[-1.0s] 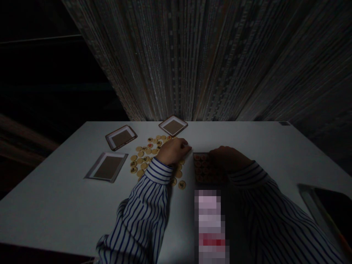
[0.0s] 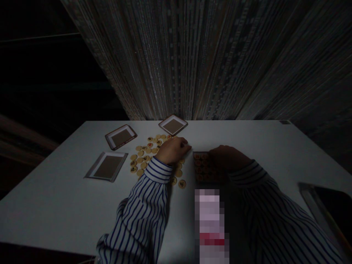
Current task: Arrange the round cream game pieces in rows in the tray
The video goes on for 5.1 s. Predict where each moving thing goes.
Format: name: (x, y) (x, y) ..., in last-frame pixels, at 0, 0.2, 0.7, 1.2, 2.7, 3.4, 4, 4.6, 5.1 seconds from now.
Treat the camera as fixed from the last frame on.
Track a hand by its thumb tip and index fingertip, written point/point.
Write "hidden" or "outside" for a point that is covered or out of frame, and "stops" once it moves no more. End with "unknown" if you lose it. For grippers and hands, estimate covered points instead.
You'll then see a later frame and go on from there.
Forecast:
round cream game piece with red character: hidden hidden hidden hidden hidden hidden hidden (173, 135) (183, 136)
left hand: (190, 147)/(188, 148) (190, 147)/(188, 148) (190, 147)/(187, 147) (189, 146)/(187, 146) (161, 141)/(165, 138) (170, 152)/(172, 151) (170, 149)/(172, 148) (174, 139)/(176, 133) (183, 140)/(186, 132)
right hand: (214, 156)/(212, 158) (213, 157)/(213, 158) (211, 157)/(211, 158) (210, 157)/(209, 158) (200, 131)/(197, 127) (197, 136)/(194, 132) (199, 136)/(195, 132) (202, 134)/(199, 129) (214, 135)/(209, 130)

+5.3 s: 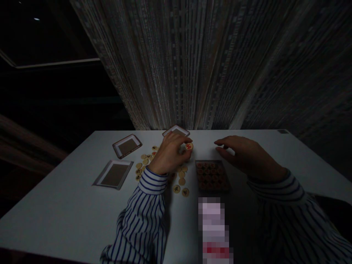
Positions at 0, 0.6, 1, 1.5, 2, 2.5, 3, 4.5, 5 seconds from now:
round cream game piece with red character: (189, 147) (204, 150) (211, 152) (213, 154) (216, 153) (218, 149) (219, 148) (218, 145) (217, 145)
left hand: (190, 150)/(191, 143) (205, 152)/(205, 146) (212, 154)/(213, 148) (213, 159)/(215, 152) (214, 158)/(215, 149) (216, 148)/(217, 146) (217, 149)/(219, 147) (217, 150)/(216, 143) (217, 148)/(215, 144)
right hand: (218, 149)/(214, 144) (229, 148)/(224, 144) (228, 149)/(225, 150) (219, 153)/(221, 155) (218, 152)/(219, 153) (221, 147)/(221, 149) (222, 147)/(221, 149) (222, 144)/(222, 146) (221, 145)/(221, 146)

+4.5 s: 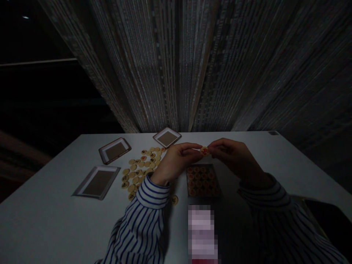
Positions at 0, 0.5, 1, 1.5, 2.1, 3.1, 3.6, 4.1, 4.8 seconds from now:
round cream game piece with red character: (205, 150) (203, 150) (203, 150) (202, 151) (208, 156) (213, 164) hidden hidden hidden
left hand: (203, 156)/(203, 148) (202, 154)/(202, 148) (200, 152)/(202, 147) (202, 152)/(201, 149) (195, 153)/(196, 149) (183, 162)/(183, 159) stops
right hand: (207, 149)/(209, 151) (207, 150)/(207, 150) (205, 158)/(200, 146) (204, 158)/(201, 149) (208, 158)/(206, 154) (215, 166)/(213, 164) (213, 167)/(211, 167) (210, 167)/(211, 167) (210, 168)/(210, 169)

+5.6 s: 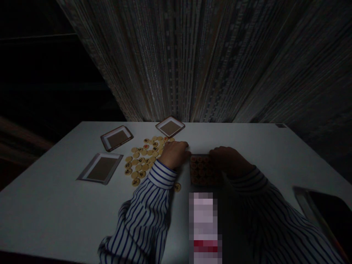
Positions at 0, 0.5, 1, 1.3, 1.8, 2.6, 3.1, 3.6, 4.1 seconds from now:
left hand: (188, 152)/(187, 148) (188, 153)/(187, 147) (189, 155)/(189, 148) (190, 156)/(189, 149) (190, 156)/(189, 149) (190, 156)/(189, 149) (189, 156)/(189, 153) (188, 172)/(190, 171) (188, 174)/(190, 173)
right hand: (213, 157)/(213, 159) (214, 158)/(214, 159) (218, 157)/(216, 158) (216, 158)/(214, 159) (215, 157)/(215, 160) (215, 158)/(215, 160) (224, 158)/(219, 156) (219, 161)/(215, 159) (216, 160)/(213, 158)

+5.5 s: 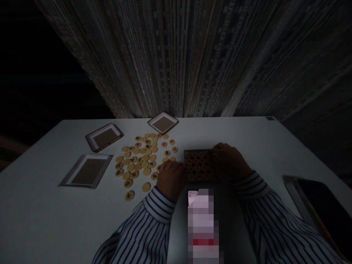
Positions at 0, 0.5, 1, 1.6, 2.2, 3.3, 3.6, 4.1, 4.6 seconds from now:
right hand: (212, 154)/(210, 154) (212, 160)/(212, 157) (210, 160)/(212, 159) (210, 160)/(212, 159) (211, 160)/(212, 159) (212, 166)/(214, 166) (212, 166)/(214, 165) (212, 166)/(214, 165) (220, 164)/(219, 161)

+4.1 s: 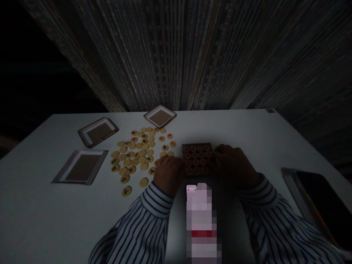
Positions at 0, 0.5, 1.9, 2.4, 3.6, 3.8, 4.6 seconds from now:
left hand: (181, 167)/(184, 166) (182, 168)/(185, 166) (188, 174)/(188, 165) stops
right hand: (211, 161)/(213, 159) (219, 158)/(218, 155) (214, 168)/(209, 168) (212, 168)/(208, 168) (212, 165)/(216, 167) stops

